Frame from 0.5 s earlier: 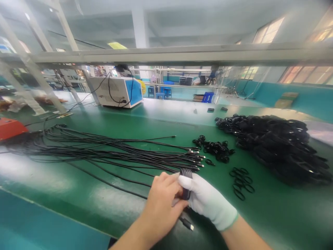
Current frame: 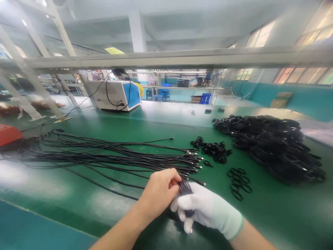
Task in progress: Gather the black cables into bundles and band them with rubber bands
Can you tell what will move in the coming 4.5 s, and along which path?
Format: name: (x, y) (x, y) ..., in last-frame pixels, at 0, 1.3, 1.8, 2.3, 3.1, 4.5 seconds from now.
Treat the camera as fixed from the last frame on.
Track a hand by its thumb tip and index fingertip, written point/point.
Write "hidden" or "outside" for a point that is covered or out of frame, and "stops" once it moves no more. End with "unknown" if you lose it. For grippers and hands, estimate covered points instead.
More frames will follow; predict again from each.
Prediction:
coiled black cable: (186, 196) (201, 170) (206, 178) (204, 178) (193, 184) (185, 178)
left hand: (174, 186)/(181, 186) (205, 160)/(202, 163) (186, 179)/(184, 181) (185, 211)/(185, 198) (179, 189)/(182, 196) (187, 179)/(184, 179)
right hand: (179, 204)/(173, 201) (201, 178)/(193, 166) unknown

